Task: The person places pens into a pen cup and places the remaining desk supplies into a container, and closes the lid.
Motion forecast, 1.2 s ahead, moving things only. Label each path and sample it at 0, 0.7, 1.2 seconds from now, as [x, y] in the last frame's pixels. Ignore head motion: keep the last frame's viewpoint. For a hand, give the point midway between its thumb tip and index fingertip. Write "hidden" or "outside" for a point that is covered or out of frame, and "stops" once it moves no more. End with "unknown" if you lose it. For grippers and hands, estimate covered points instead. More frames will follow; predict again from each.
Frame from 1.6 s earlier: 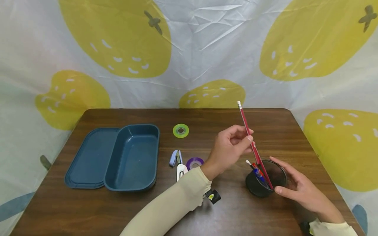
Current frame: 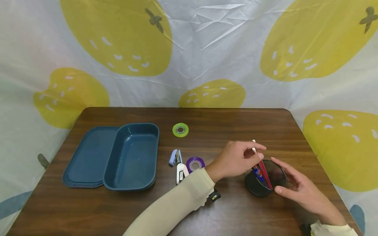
left hand: [262, 151] [254, 145] [239, 143]

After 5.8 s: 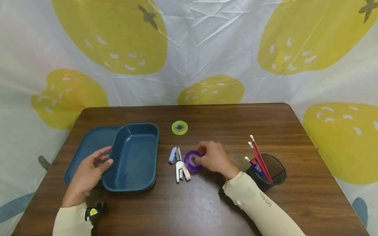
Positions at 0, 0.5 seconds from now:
purple tape roll: [193, 161] [182, 154]
right hand: [196, 154] [186, 148]

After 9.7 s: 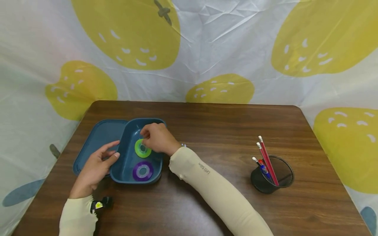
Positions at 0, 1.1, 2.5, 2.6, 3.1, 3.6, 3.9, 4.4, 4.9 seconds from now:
right hand: [147, 137] [161, 131] [187, 152] [188, 155] [189, 162] [191, 164] [189, 165] [190, 169] [190, 162]

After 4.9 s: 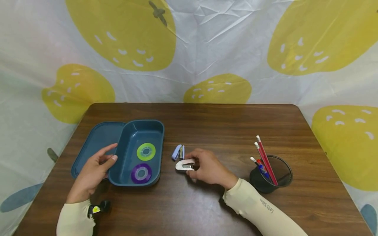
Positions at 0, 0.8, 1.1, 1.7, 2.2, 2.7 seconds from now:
white and pink mini stapler: [185, 165] [177, 154] [171, 150] [159, 144] [149, 140] [141, 138]
right hand: [189, 163] [182, 153] [177, 149] [167, 143] [157, 139] [150, 136]

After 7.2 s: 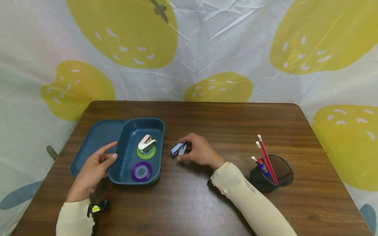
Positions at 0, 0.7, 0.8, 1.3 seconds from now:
light blue mini stapler: [179, 149] [169, 142] [166, 142] [150, 143]
right hand: [181, 148] [172, 144] [169, 144] [155, 144]

